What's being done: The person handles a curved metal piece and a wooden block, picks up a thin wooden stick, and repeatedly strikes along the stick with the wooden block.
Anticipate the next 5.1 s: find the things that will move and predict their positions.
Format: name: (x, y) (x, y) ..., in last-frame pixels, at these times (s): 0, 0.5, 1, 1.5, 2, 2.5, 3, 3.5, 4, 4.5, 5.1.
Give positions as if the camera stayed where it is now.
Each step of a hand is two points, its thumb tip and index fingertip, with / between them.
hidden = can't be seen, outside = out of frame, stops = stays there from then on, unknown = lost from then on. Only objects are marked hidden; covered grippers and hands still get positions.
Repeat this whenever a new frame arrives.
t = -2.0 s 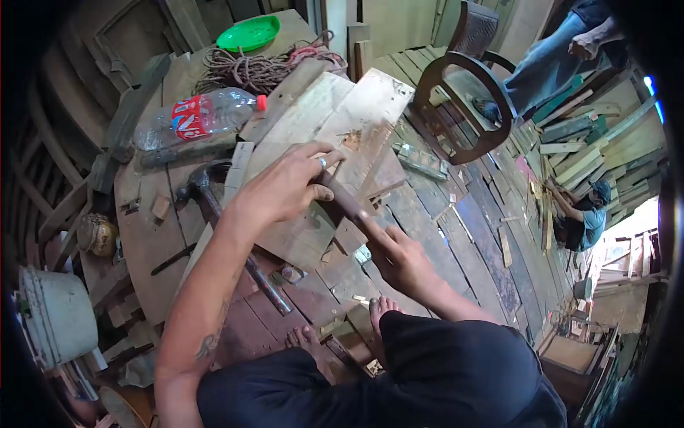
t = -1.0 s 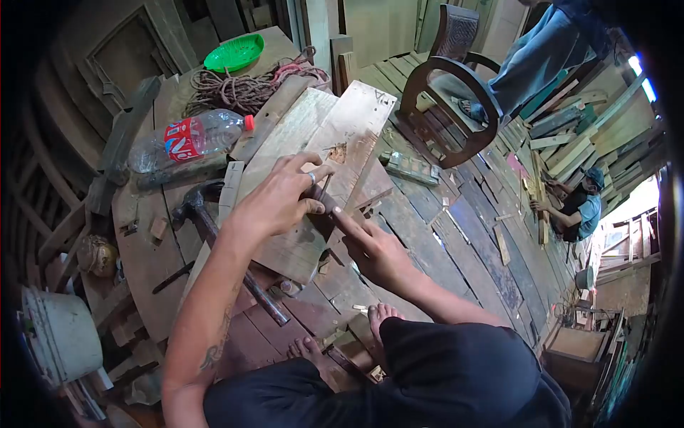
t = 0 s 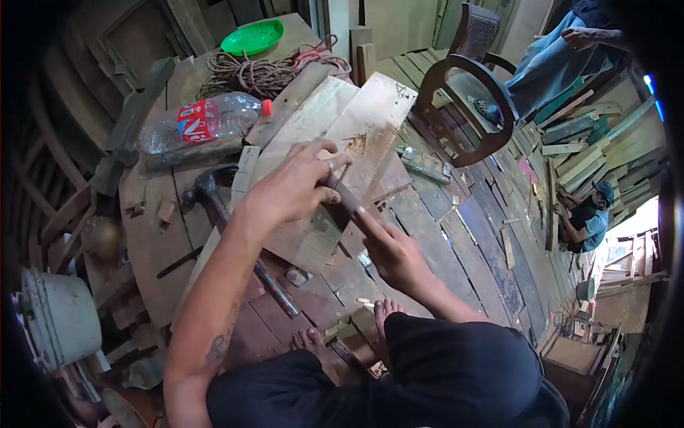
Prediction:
wooden block wrapped in dark sandpaper: (357, 211) (386, 189) (372, 210) (397, 198) (399, 213) (380, 230) (380, 231) (371, 225) (351, 203) (365, 221) (366, 223)
curved metal hook: (336, 184) (326, 186) (323, 186) (321, 196) (324, 195) (329, 189) (331, 185) (333, 189) stops
left hand: (330, 195)/(345, 158) (322, 193)/(339, 155) (316, 195)/(335, 156) (319, 196)/(335, 160) (326, 191)/(331, 159) (331, 198)/(329, 169) (329, 197)/(333, 161) (332, 196)/(335, 162) (336, 199)/(342, 163) stops
right hand: (367, 247)/(360, 210) (392, 223)/(397, 190) (386, 247)/(378, 213) (402, 232)/(410, 201) (405, 249)/(419, 214) (391, 262)/(391, 233) (394, 263)/(388, 231) (385, 259)/(376, 225) (369, 242)/(358, 206) (378, 254)/(370, 220) (375, 255)/(370, 220)

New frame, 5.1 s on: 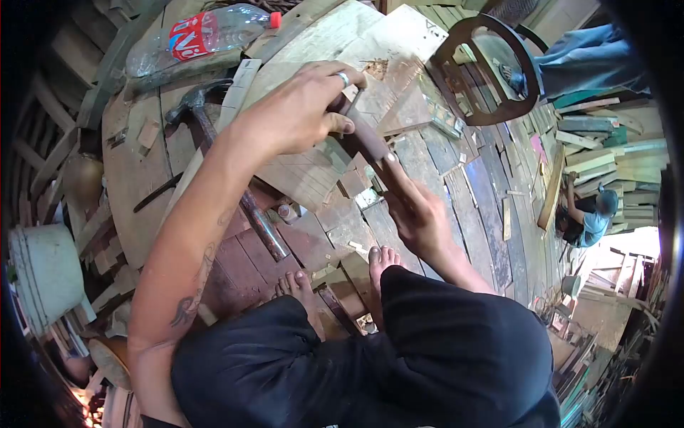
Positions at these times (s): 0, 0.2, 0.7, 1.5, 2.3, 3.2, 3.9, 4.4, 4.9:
wooden block wrapped in dark sandpaper: (379, 156) (368, 132) (373, 150) (352, 104) (452, 98) (442, 153) (389, 211) (379, 222) (382, 218)
curved metal hook: (347, 111) (348, 114) (346, 137) (346, 143) (413, 158) (339, 93) (353, 82) (310, 92) (324, 75)
left hand: (344, 121)/(359, 80) (344, 121)/(359, 81) (345, 137)/(362, 99) (341, 146)/(346, 132) (376, 161)/(384, 140) (271, 67)/(269, 70) (344, 121)/(355, 105) (311, 53)/(317, 57) (312, 20)/(326, 29)
right hand: (383, 196)/(385, 153) (376, 179)/(376, 135) (379, 188)/(378, 147) (357, 144)/(364, 106) (464, 148)/(454, 113) (420, 184)/(417, 162) (377, 225)/(381, 229) (369, 235)/(375, 230) (375, 232)/(387, 221)

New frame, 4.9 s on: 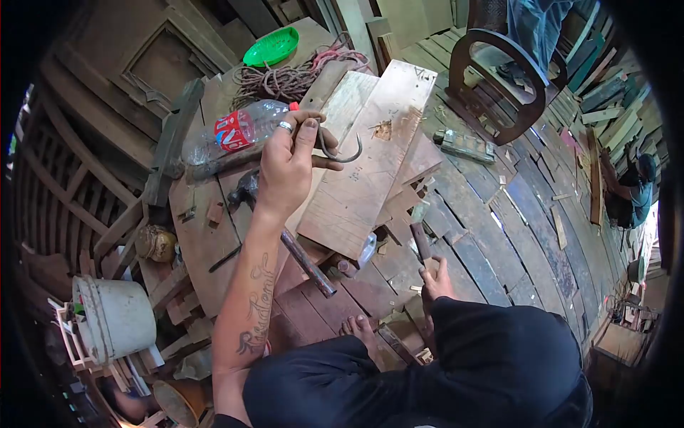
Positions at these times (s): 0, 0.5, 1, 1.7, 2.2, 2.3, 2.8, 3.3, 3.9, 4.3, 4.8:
wooden block wrapped in dark sandpaper: (426, 257) (430, 254) (450, 121) (409, 125) (415, 132) (420, 134) (429, 148) (461, 169) (474, 180) (438, 165) (407, 183)
curved metal hook: (332, 156) (338, 157) (364, 167) (362, 184) (390, 173) (393, 176) (407, 192) (306, 166) stops
thin wooden stick with a flat paddle end: (275, 195) (275, 195) (275, 195) (275, 195) (275, 195) (275, 195) (275, 195) (275, 195) (275, 195) (260, 249) (258, 254)
left hand: (310, 120)/(324, 121) (325, 129)/(329, 116) (352, 133)/(357, 114) (351, 145)/(358, 123) (382, 182)/(390, 155) (385, 189)/(391, 161) (399, 208)/(403, 185) (300, 158)/(302, 151) (227, 284)/(229, 283) (264, 328)/(257, 323) (256, 333)/(258, 330)
right hand: (421, 270)/(432, 259) (424, 268)/(434, 256) (432, 169)/(424, 136) (392, 184)/(380, 153) (402, 164)/(393, 169) (404, 166)/(396, 172) (413, 186)/(409, 184) (457, 187)/(448, 186) (474, 200)/(489, 178) (449, 193)/(456, 163) (423, 216)/(424, 182)

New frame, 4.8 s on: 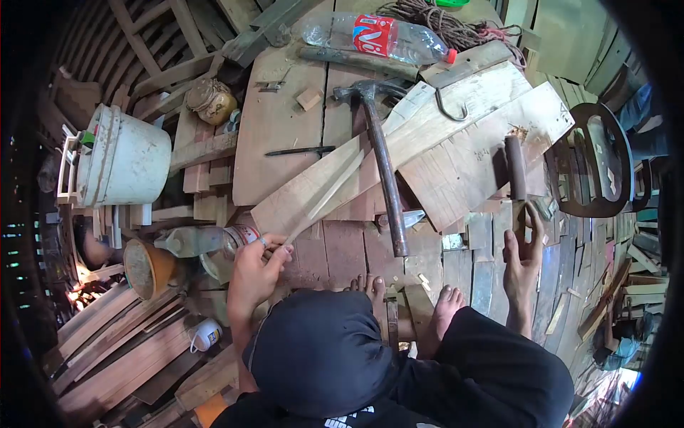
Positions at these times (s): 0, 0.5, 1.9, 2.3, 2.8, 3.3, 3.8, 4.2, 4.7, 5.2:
wooden block wrapped in dark sandpaper: (518, 196) (524, 167) (468, 150) stops
thin wooden stick with a flat paddle end: (351, 168) (348, 167) (382, 182) (410, 160) (442, 177) (444, 211) (436, 190) (466, 211) (277, 178) (289, 181)
claw hammer with metal handle: (384, 163) (384, 163) (426, 158) (458, 137) (495, 151) (464, 170) (464, 164) (409, 174) (525, 105) (520, 106)
left hand: (287, 248)/(288, 245) (278, 243)/(279, 244) (333, 288)/(340, 280) (353, 269)/(359, 261) (377, 280)/(383, 284) (390, 308)/(401, 297) (398, 263)/(408, 228) (401, 265)/(416, 238) (326, 225)/(337, 218) (331, 216)/(340, 208)
right hand: (510, 232)/(527, 205) (522, 203)/(535, 174) (459, 241)/(436, 223) (490, 243)/(464, 212) (521, 240)/(486, 207) (474, 272)/(454, 237) (455, 272)/(457, 256) (447, 260)/(446, 256) (547, 186)/(534, 190) (539, 161)/(534, 170)

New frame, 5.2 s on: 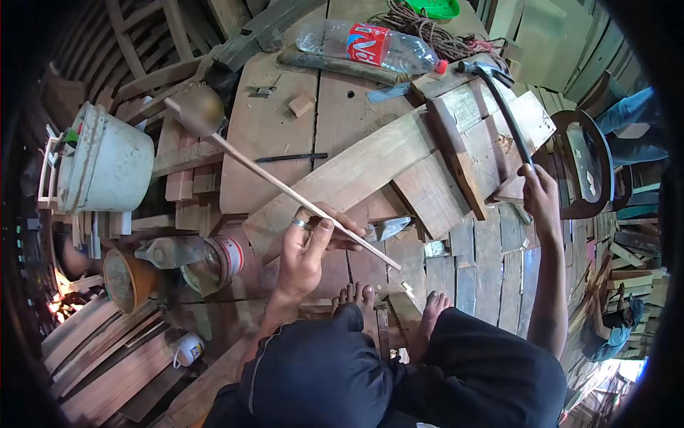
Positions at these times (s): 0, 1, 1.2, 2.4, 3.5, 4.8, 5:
wooden block wrapped in dark sandpaper: (457, 154) (457, 154) (457, 154) (457, 154) (533, 199) (498, 204) (465, 239)
thin wooden stick with a flat paddle end: (284, 187) (348, 169) (367, 175) (432, 216) (424, 220) (428, 223) (429, 224)
claw hammer with metal handle: (508, 116) (517, 150) stops
left hand: (329, 222)/(337, 215) (288, 164)/(302, 143) (262, 161)/(265, 146) (266, 217)/(266, 206) (378, 259)/(394, 224) (381, 269)/(394, 239) (382, 266)/(397, 236)
right hand: (525, 166)/(520, 175) (477, 215)/(475, 202) (492, 216)/(487, 205) (546, 203)/(542, 188) (541, 245)/(543, 229) (494, 230)/(504, 217) (474, 258)/(482, 244)

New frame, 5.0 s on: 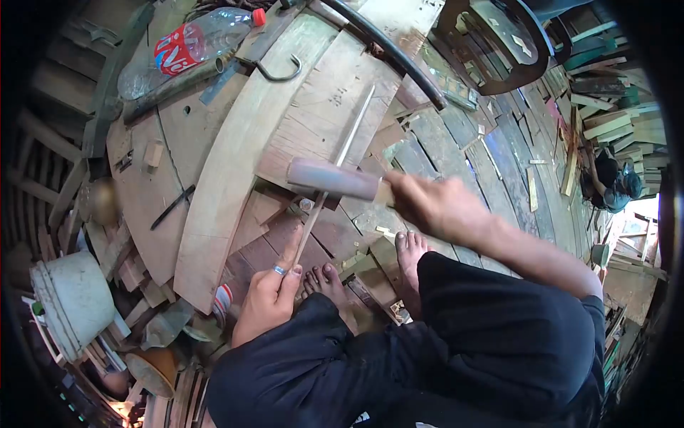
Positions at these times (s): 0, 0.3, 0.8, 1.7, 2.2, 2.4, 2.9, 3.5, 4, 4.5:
wooden block wrapped in dark sandpaper: (374, 189) (374, 177) (403, 123) (382, 174) (399, 128) (416, 108) (377, 179) (383, 98) (379, 97) (376, 173)
left hand: (295, 268)/(295, 227) (296, 269)/(294, 227) (294, 271)/(292, 230) (295, 269)/(291, 239) (297, 269)/(304, 257) (298, 265)/(306, 258) (299, 261)/(309, 250) (292, 268)/(295, 229) stops
right hand: (398, 204)/(401, 183) (397, 196)/(390, 163) (415, 156)/(411, 119) (410, 199)/(393, 163) (412, 163)/(412, 120) (425, 139)/(424, 101) (406, 194)/(391, 161) (405, 133)/(382, 96) (399, 139)/(373, 97) (406, 194)/(372, 178)

